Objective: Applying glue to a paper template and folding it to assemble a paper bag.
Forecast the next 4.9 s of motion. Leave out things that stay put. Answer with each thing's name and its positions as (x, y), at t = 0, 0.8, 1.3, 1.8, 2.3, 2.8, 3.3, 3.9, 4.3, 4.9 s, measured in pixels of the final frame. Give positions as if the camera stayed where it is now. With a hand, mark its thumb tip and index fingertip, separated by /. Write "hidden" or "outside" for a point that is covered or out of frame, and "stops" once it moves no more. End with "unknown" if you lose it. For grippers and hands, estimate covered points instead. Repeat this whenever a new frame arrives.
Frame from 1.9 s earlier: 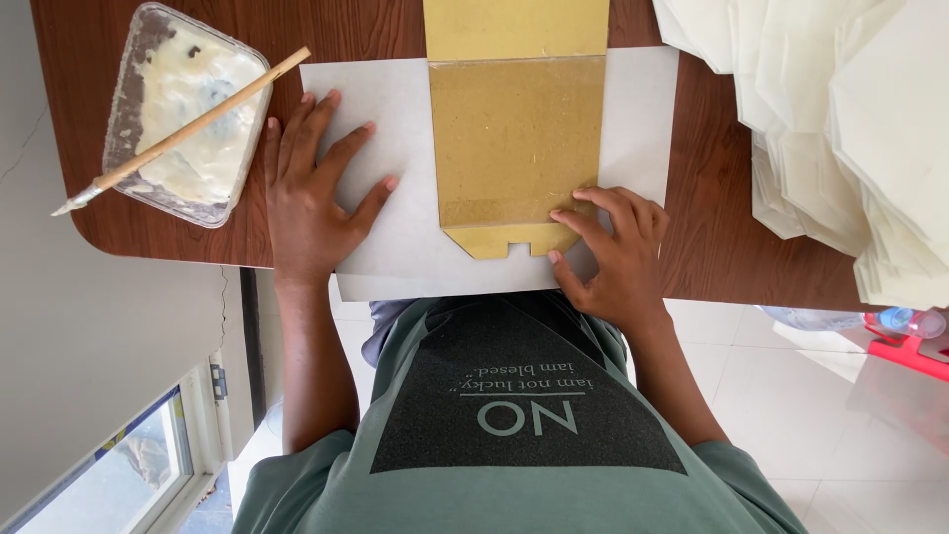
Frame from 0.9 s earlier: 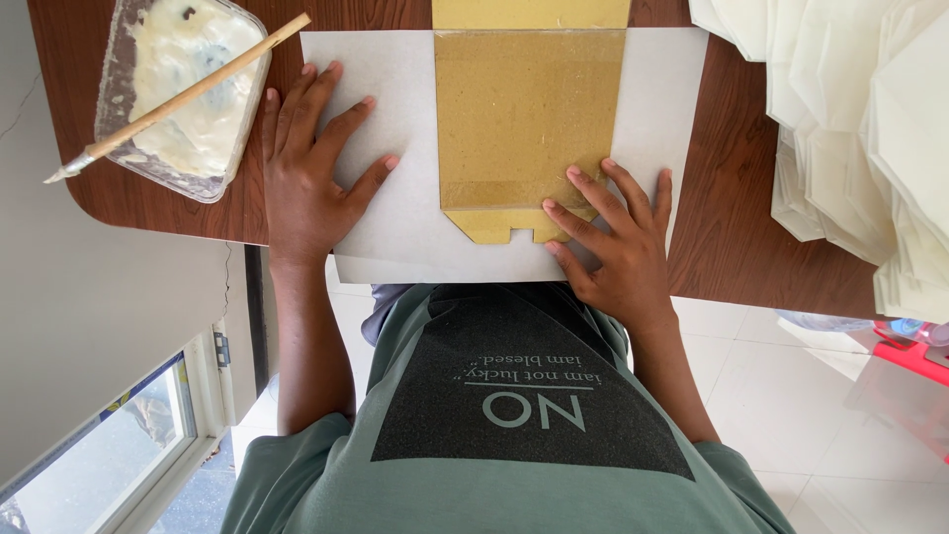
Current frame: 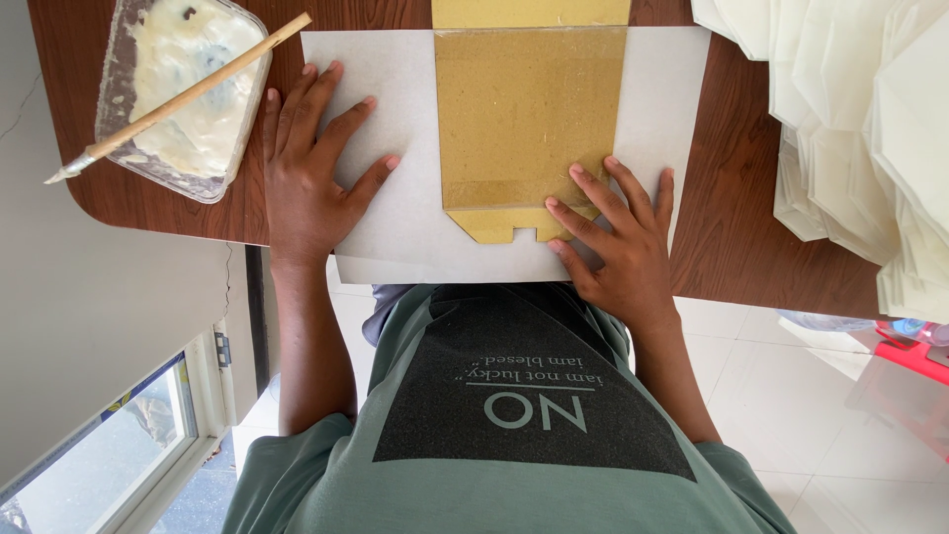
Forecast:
white paper sheet: (500, 156) (500, 156) (500, 156) (500, 157) (501, 157) (501, 156) (499, 159) (549, 163) (551, 161) (559, 162)
yellow cardboard template: (529, 107) (529, 106) (529, 105) (530, 104) (530, 104) (530, 103) (531, 123) (588, 125) (591, 123) (590, 108)
left hand: (396, 150)/(371, 105) (396, 151)/(372, 106) (395, 152)/(370, 105) (396, 152)/(370, 103) (396, 151)/(372, 103) (358, 210)/(351, 203) (382, 289)/(374, 304) (525, 277)/(514, 284) (550, 297)/(527, 259) (543, 245)/(547, 121)
right hand: (551, 235)/(548, 206) (550, 238)/(548, 208) (552, 237)/(549, 208) (548, 237)/(549, 207) (551, 238)/(549, 208) (551, 236)/(547, 206) (551, 238)/(550, 210) (549, 238)/(549, 190) (559, 245)/(540, 201) (563, 243)/(569, 177)

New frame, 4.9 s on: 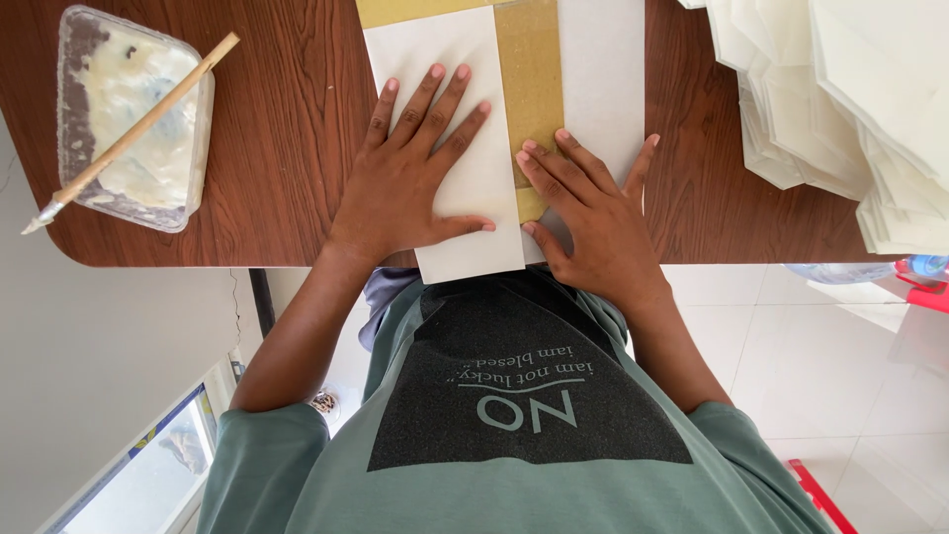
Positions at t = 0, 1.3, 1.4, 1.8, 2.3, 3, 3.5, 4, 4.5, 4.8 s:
white paper sheet: (507, 141) (494, 152) (495, 153) (504, 148) (503, 145) (499, 147) (496, 150) (502, 151) (475, 153) (472, 151)
yellow cardboard template: (528, 82) (527, 109) (527, 109) (522, 85) (521, 77) (519, 75) (509, 85) (520, 95) (389, 40) (389, 40)
left hand: (505, 228)/(488, 101) (471, 127)/(458, 106) (475, 133)/(460, 103) (495, 166)/(492, 69) (499, 173)/(495, 63) (503, 184)/(495, 47) (497, 155)/(477, 34) (464, 108)/(474, 40) (471, 120)/(466, 34) (473, 109)/(464, 64)
right hand: (527, 223)/(520, 155) (447, 313)/(416, 284) (487, 249)/(458, 229) (538, 175)/(539, 114) (537, 177)/(540, 115) (561, 155)/(593, 89) (564, 142)/(567, 125) (577, 94)/(596, 60) (495, 94)/(532, 101) (496, 100)/(520, 113)

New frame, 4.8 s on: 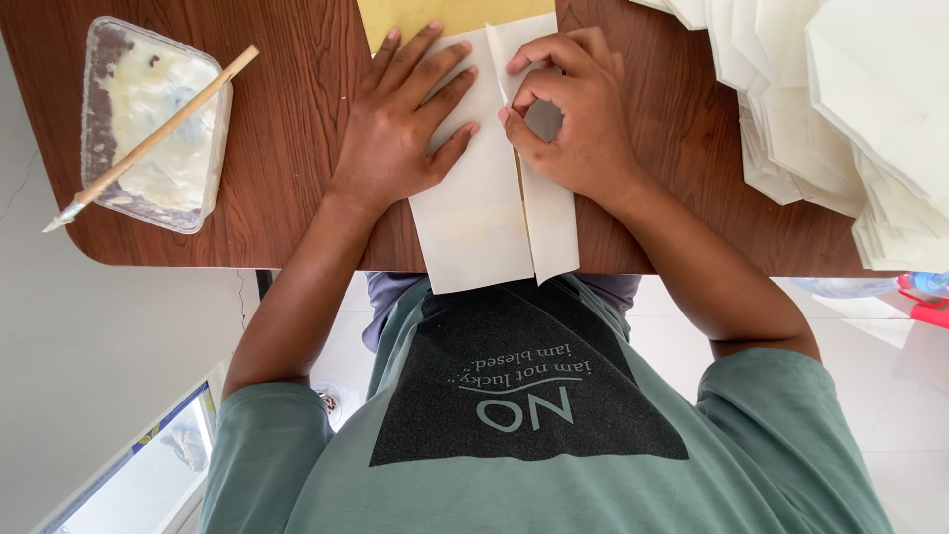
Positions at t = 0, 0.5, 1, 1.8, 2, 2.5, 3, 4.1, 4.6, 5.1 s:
white paper sheet: (477, 157) (475, 156) (476, 156) (483, 159) (480, 157) (475, 155) (472, 157) (510, 152) (484, 159) (484, 159)
wooden glue brush: (151, 139) (151, 139) (151, 139) (151, 139) (151, 139) (151, 139) (151, 139) (151, 139) (146, 145) (200, 151)
left hand: (479, 116)/(472, 73) (478, 110)/(475, 56) (478, 114)/(487, 54) (471, 139)/(461, 93) (484, 183)/(462, 89) (491, 180)/(465, 78) (491, 225)/(459, 79) (486, 208)/(463, 70) (131, 143)/(54, 87) (162, 157)/(179, 182)
right hand: (502, 108)/(525, 122) (494, 107)/(517, 120) (504, 116)/(504, 121) (504, 121)/(512, 46) (502, 121)/(502, 39) (491, 139)/(490, 45) (484, 238)/(465, 161) (629, 236)/(663, 198) (620, 207)/(634, 184) (530, 205)/(547, 182)

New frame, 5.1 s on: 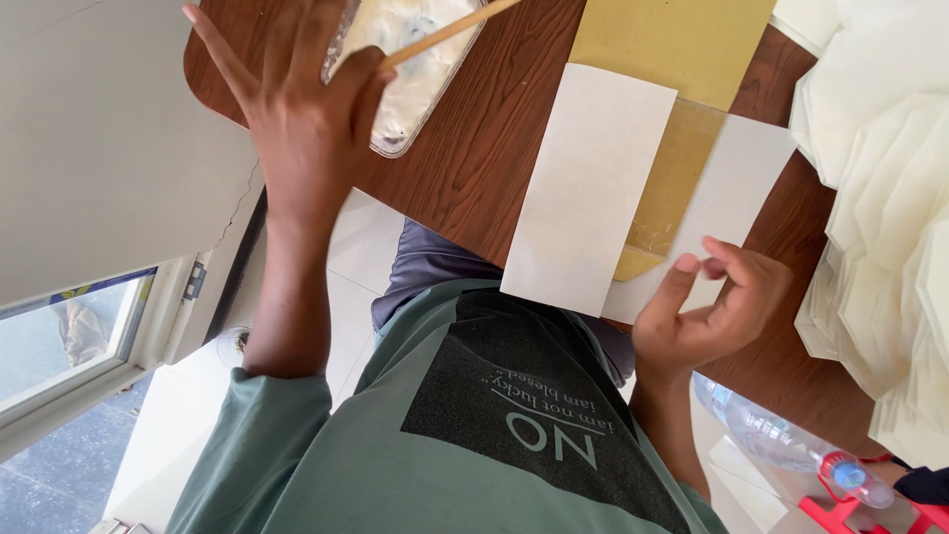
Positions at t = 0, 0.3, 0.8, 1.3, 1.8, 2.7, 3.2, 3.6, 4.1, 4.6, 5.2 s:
white paper sheet: (630, 200) (630, 200) (591, 187) (602, 193) (587, 170) (587, 170) (587, 170) (587, 170) (587, 170) (587, 170) (640, 209)
wooden glue brush: (389, 62) (572, 224) (724, 208) (816, 34) (594, 64) (546, 148) (546, 158) (569, 166) (621, 54) (945, 152) (811, 158)
clear plastic glue tub: (403, 62) (403, 62) (403, 62) (403, 62) (403, 62) (368, 30) (369, 26) (375, 30) (383, 41) (384, 50) (384, 50)
left hand: (392, 50)/(373, 77) (524, 179)/(523, 169) (506, 243)/(516, 217) (554, 286)/(561, 241) (482, 260)/(473, 212) (397, 126)/(305, 74) (399, 127)/(308, 74) (402, 132)/(316, 79) (411, 130)/(289, 74) (440, 187)/(357, 149) (597, 246)/(626, 173)
right hand: (695, 256)/(707, 245) (543, 223)/(543, 184) (758, 212)/(730, 208) (847, 62)/(816, 7) (591, 62)/(574, 53) (509, 118)/(510, 107) (499, 133)/(496, 127) (520, 141)/(519, 135) (627, 51)/(613, 36) (918, 133)/(885, 134) (837, 163)/(826, 155)

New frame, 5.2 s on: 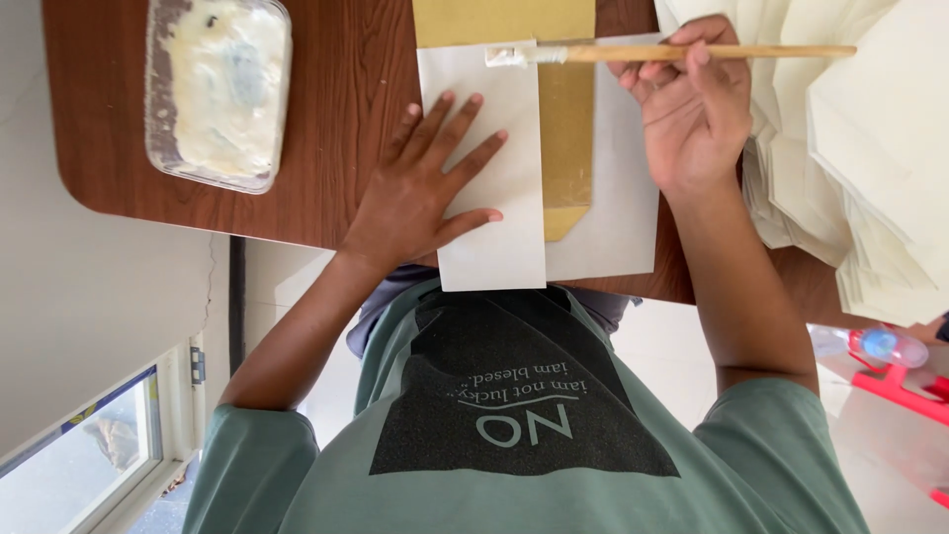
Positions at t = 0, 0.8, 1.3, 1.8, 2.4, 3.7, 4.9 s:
wooden glue brush: (670, 53) (639, 94) (714, 103) (723, 112) (693, 223) (629, 233) (649, 202)
left hand: (505, 215)/(506, 132) (506, 211)/(512, 130) (523, 225)/(509, 118) (526, 219)/(498, 107) (525, 220)/(499, 110) (527, 229)/(502, 110) (527, 229)/(504, 111)
right hand: (690, 51)/(678, 47) (653, 94)/(641, 90) (737, 95)/(696, 90) (706, 102)/(691, 96) (621, 195)/(621, 196) (588, 209)/(587, 195) (591, 154)/(594, 180)

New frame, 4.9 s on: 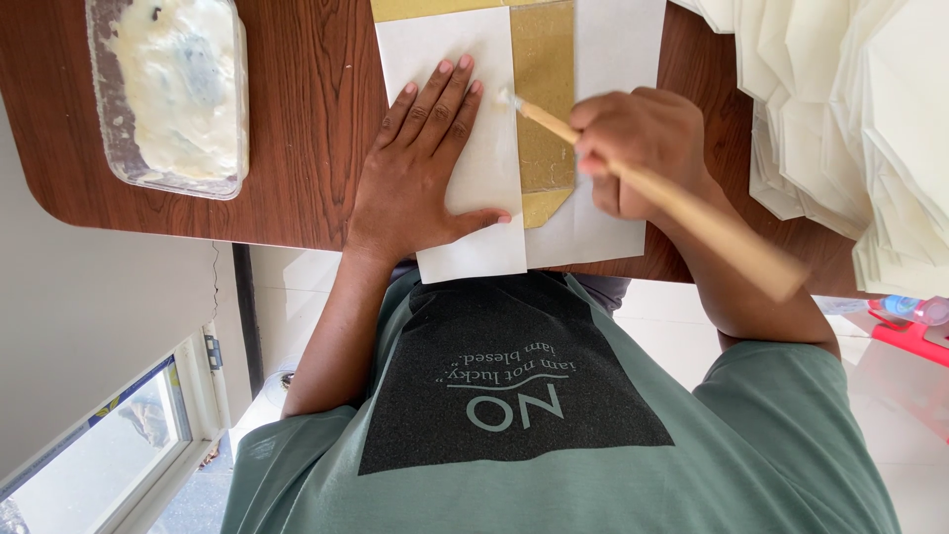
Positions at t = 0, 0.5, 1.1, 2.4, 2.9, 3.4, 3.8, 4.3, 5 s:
wooden glue brush: (645, 181) (701, 156) (647, 103) (682, 246) (588, 128) (674, 188) (586, 126) (564, 129) (678, 196)
left hand: (515, 215)/(480, 86) (518, 215)/(480, 86) (479, 166)/(478, 83) (504, 208)/(475, 89) stops
right hand: (579, 131)/(585, 159) (633, 158)/(613, 149) (628, 112)/(607, 125) (577, 184)/(570, 174) (567, 135)/(556, 143) (556, 170)/(549, 161) (566, 136)/(559, 143) (548, 143)/(541, 154) (573, 151)/(565, 136)

